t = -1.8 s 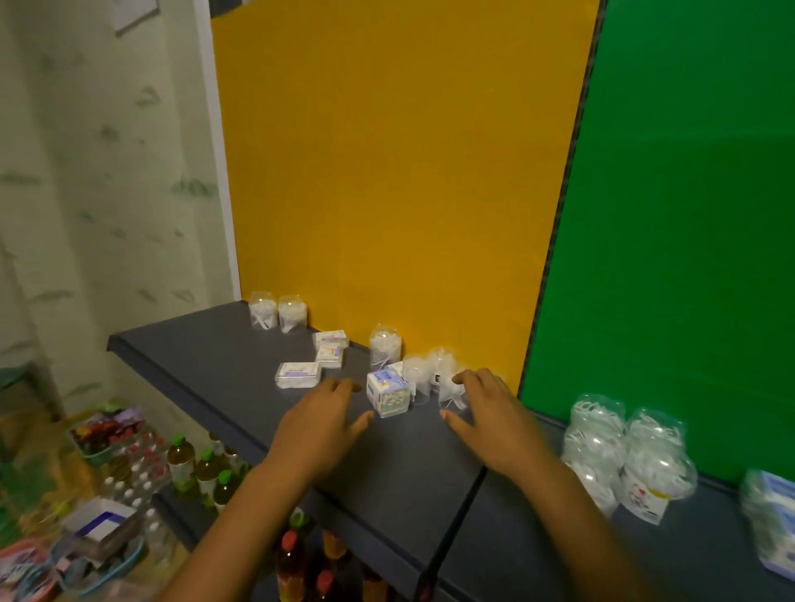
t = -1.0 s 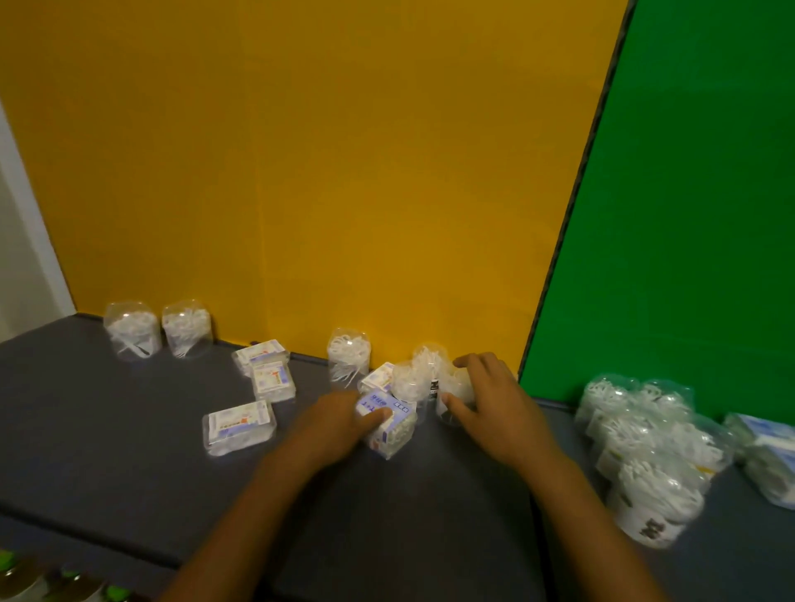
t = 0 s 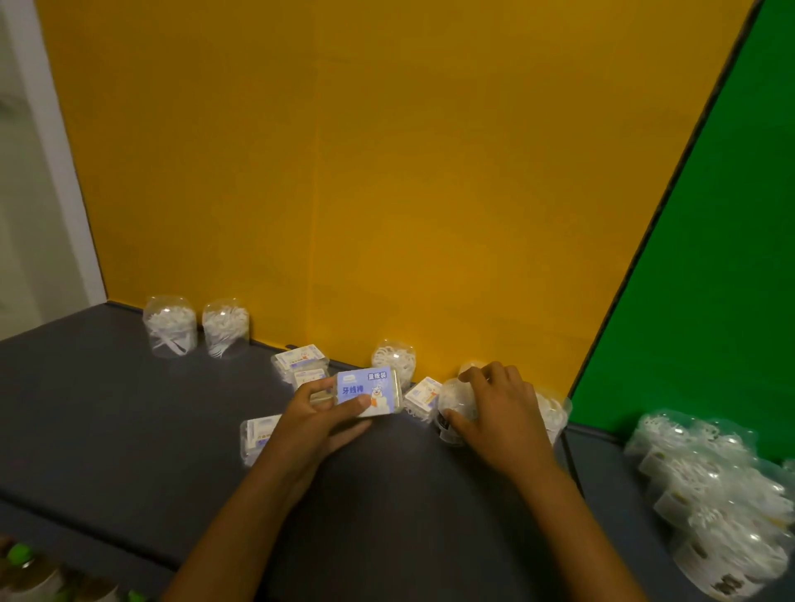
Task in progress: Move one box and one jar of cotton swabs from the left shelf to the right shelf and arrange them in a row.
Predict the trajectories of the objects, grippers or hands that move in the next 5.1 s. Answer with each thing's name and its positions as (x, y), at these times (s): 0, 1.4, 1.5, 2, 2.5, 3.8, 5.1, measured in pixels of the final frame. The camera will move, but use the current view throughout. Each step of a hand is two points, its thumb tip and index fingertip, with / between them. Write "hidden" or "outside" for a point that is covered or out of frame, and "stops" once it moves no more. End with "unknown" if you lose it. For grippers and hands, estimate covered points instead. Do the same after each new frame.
blue-labeled cotton swab box: (368, 392) outside outside outside outside outside outside
clear swab jar with black label: (457, 408) outside outside outside outside outside outside
left hand: (368, 399)/(347, 376) outside/(790, 587) outside outside outside outside outside
right hand: (444, 404)/(460, 370) outside outside outside outside outside outside

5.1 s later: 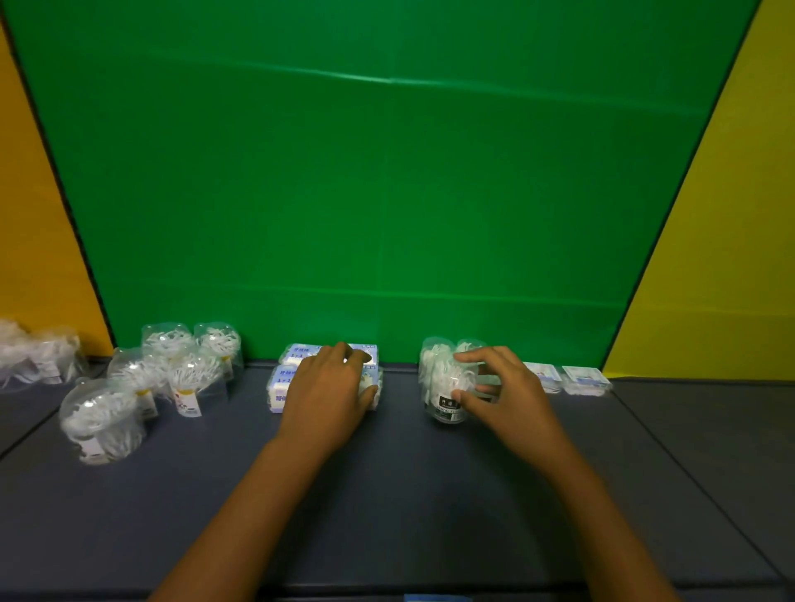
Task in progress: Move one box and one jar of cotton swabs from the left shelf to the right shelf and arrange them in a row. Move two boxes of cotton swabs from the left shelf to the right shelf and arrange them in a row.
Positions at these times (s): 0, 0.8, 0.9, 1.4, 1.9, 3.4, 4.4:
clear swab jar with black label: (451, 391) (448, 414) (449, 413) (454, 409) stops
left hand: (375, 381)/(367, 353) (352, 407)/(339, 369) (328, 406)/(312, 367) outside outside outside outside
right hand: (454, 394)/(454, 362) (433, 387)/(437, 349) (404, 390)/(411, 345) (83, 482)/(133, 403) outside outside outside

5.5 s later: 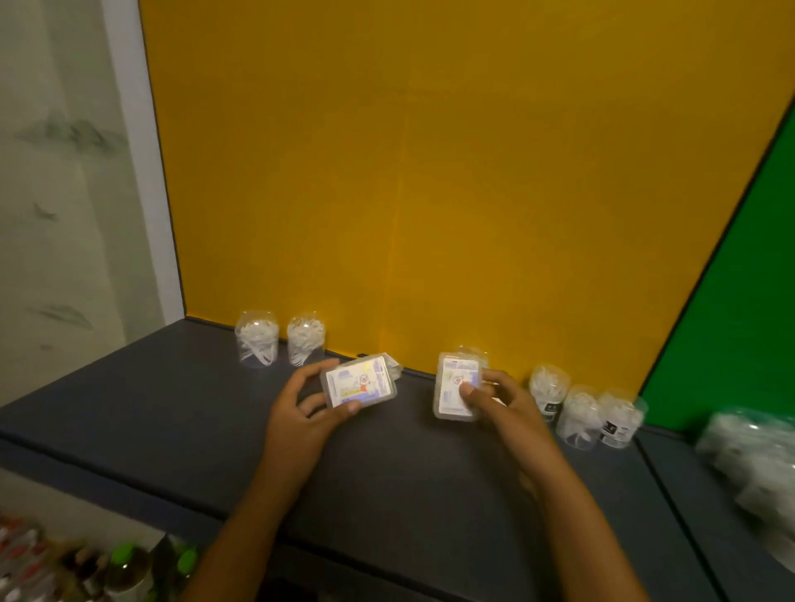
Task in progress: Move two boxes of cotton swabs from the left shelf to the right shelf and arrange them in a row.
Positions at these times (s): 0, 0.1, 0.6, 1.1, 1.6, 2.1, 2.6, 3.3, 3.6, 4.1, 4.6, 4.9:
flat clear cotton swab box: (359, 382) (384, 387) (631, 533) outside outside outside outside outside outside outside outside outside
flat clear cotton swab box: (458, 386) (487, 390) outside outside outside outside outside outside outside outside outside outside
left hand: (354, 408)/(338, 365) (379, 414)/(362, 365) (629, 581)/(586, 482) outside outside outside outside outside outside outside outside outside
right hand: (462, 387)/(465, 376) (495, 397)/(502, 391) outside outside outside outside unknown

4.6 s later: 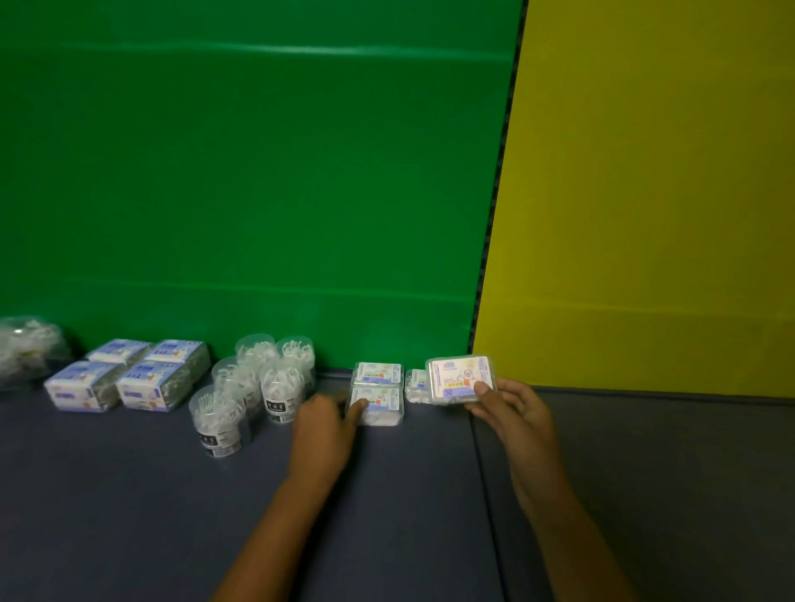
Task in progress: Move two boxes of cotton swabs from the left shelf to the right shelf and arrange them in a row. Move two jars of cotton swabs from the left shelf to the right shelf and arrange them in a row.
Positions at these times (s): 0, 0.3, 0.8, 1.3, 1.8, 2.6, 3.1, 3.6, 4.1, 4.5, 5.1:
flat clear cotton swab box: (460, 380) (451, 393) (434, 406) stops
left hand: (365, 396)/(356, 412) (370, 398)/(353, 375) (361, 400)/(346, 377) (320, 403)/(309, 373) (77, 480)/(68, 423) outside outside outside outside outside outside
right hand: (478, 384)/(484, 378) (470, 389)/(483, 381) (445, 399)/(463, 392) (427, 391)/(441, 372) (187, 449)/(217, 394) outside outside outside outside outside outside

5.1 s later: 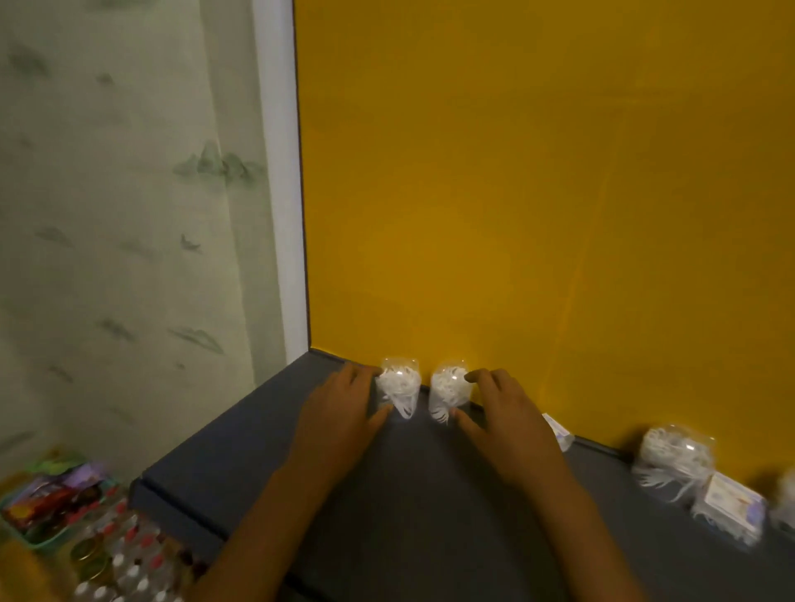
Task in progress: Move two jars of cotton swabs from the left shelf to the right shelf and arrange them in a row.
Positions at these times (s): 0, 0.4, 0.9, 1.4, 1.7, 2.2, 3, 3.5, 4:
clear swab jar with cartoon label: (399, 387) (402, 376) (398, 372) (389, 348) (388, 350) (429, 369) outside hidden outside
clear swab jar with cartoon label: (450, 392) (451, 389) (452, 391) (446, 387) (447, 391) (522, 416) outside hidden hidden
left hand: (393, 398)/(380, 362) (406, 379)/(396, 344) (413, 370)/(397, 339) (384, 334)/(380, 307) (384, 336)/(382, 309) (422, 354)/(423, 320) outside unknown
right hand: (450, 407)/(464, 375) (438, 373)/(458, 344) (435, 368)/(465, 346) (416, 373)/(442, 346) (418, 386)/(434, 352) (494, 410)/(537, 378) unknown

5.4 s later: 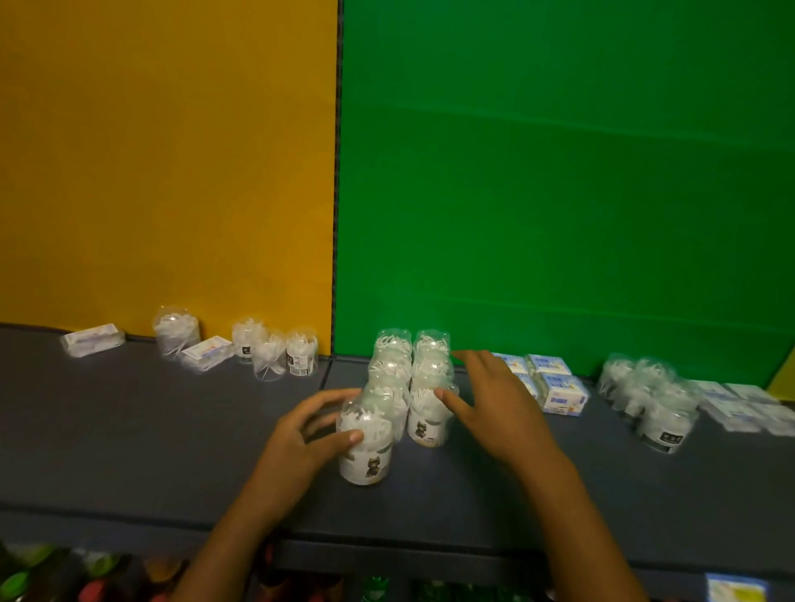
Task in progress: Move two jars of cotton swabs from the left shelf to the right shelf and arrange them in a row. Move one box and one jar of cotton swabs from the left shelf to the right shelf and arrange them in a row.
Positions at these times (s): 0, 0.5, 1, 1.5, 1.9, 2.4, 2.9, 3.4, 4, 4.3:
clear swab jar with cartoon label: (365, 441) (381, 453) stops
flat clear cotton swab box: (93, 340) (93, 340) (93, 340) (93, 340) (93, 340) (93, 340) (96, 338) (100, 308) (80, 299) (95, 316)
clear round cotton swab jar: (176, 331) (176, 331) (176, 331) (176, 331) (176, 331) (176, 331) (175, 332) (186, 332) (171, 328) (206, 338)
left hand: (359, 436)/(360, 394) (368, 452)/(367, 411) (280, 434)/(271, 388) (117, 435)/(109, 394) (75, 383)/(69, 349) (63, 343)/(52, 314) (84, 345)/(64, 317) (76, 326)/(70, 291) (56, 321)/(48, 283) (71, 343)/(58, 293)
right hand: (436, 383)/(454, 347) (419, 397)/(441, 367) (377, 393)/(399, 352) (237, 392)/(263, 348) (156, 351)/(181, 314) (123, 332)/(145, 302) (136, 320)/(159, 292) (149, 328)/(169, 294) (126, 322)/(158, 288) (154, 335)/(191, 292)

